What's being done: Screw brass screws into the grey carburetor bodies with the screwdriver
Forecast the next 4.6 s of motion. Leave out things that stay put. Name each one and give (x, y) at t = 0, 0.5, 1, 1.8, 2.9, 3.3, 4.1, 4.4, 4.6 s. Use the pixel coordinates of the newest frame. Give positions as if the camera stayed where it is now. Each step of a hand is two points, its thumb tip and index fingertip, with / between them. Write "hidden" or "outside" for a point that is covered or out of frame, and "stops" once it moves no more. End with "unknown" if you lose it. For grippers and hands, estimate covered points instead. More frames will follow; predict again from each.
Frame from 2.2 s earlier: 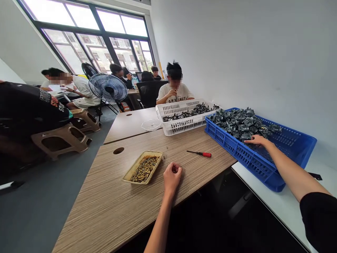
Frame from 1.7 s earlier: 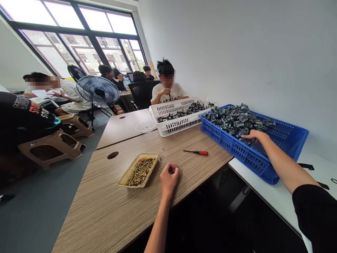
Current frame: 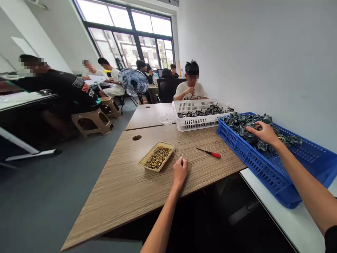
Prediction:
grey carburetor body: (256, 128) (194, 160) (191, 162) (196, 164) stops
left hand: (185, 159)/(184, 166) (190, 156)/(191, 159) (193, 160)/(193, 154) (179, 156)/(181, 154) (155, 162)/(156, 159) (152, 157)/(154, 156) (162, 151)/(164, 150) (165, 150)/(167, 149) (165, 150)/(167, 150)
right hand: (246, 129)/(252, 127) (196, 161)/(194, 149) (195, 164)/(196, 152) (215, 155)/(216, 151) stops

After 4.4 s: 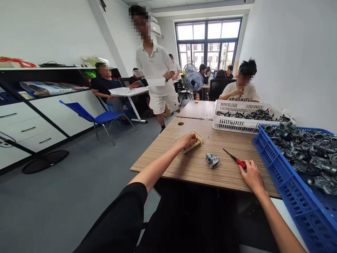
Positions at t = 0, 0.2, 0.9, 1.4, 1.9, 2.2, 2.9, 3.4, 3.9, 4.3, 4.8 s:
small brass screw: hidden hidden hidden (205, 139) (229, 161) (229, 164) (230, 167) stops
left hand: (194, 139)/(195, 139) (194, 139)/(195, 140) (193, 141)/(196, 141) (206, 138)/(205, 138) (228, 160)/(228, 160) (229, 163)/(228, 163) (229, 165)/(229, 165) stops
right hand: (240, 165)/(241, 162) (240, 165)/(241, 162) (240, 165)/(241, 162) (238, 162)/(239, 159) (228, 163)/(227, 164) (231, 164)/(228, 167) (233, 165)/(230, 173) (232, 165)/(229, 172) (231, 166)/(229, 170) (232, 168)/(230, 170) (234, 168)/(231, 170)

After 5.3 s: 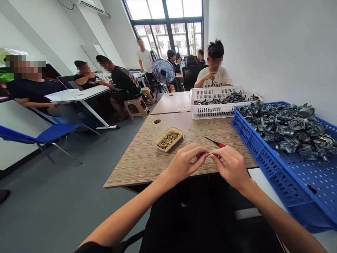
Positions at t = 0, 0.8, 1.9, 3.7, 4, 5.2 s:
small brass screw: (210, 154) (211, 153) (210, 154) (189, 235) (175, 227) hidden
left hand: (207, 154)/(209, 155) (207, 154)/(210, 154) (207, 153)/(208, 155) (186, 227)/(186, 235) (172, 217)/(175, 229) (198, 153)/(201, 152)
right hand: (213, 156)/(211, 157) (214, 154)/(211, 157) (213, 155)/(211, 156) (167, 134)/(169, 137) (185, 143)/(188, 138) (204, 160)/(202, 148)

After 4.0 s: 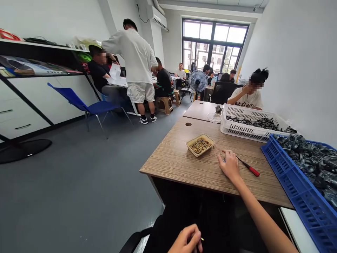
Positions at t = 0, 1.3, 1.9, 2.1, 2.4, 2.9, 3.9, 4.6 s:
grey carburetor body: hidden (235, 173) (234, 174) (233, 173) (231, 172) (232, 167) stops
red-handled screwdriver: (247, 167) (247, 167) (247, 167) (247, 167) (247, 167) (247, 166) (260, 171) (254, 173)
left hand: (203, 227)/(198, 241) (232, 169)/(234, 169) (233, 169)/(235, 170) (234, 171)/(236, 167) (234, 181)/(233, 164) (235, 174)/(232, 160) (236, 174)/(232, 162) (236, 174)/(232, 162)
right hand: (219, 154)/(221, 151) (234, 178)/(234, 165) (234, 179)/(233, 166) (234, 178)/(232, 167) (237, 179)/(234, 164) (254, 169)/(254, 164) (268, 173)/(265, 177) (260, 175)/(260, 180)

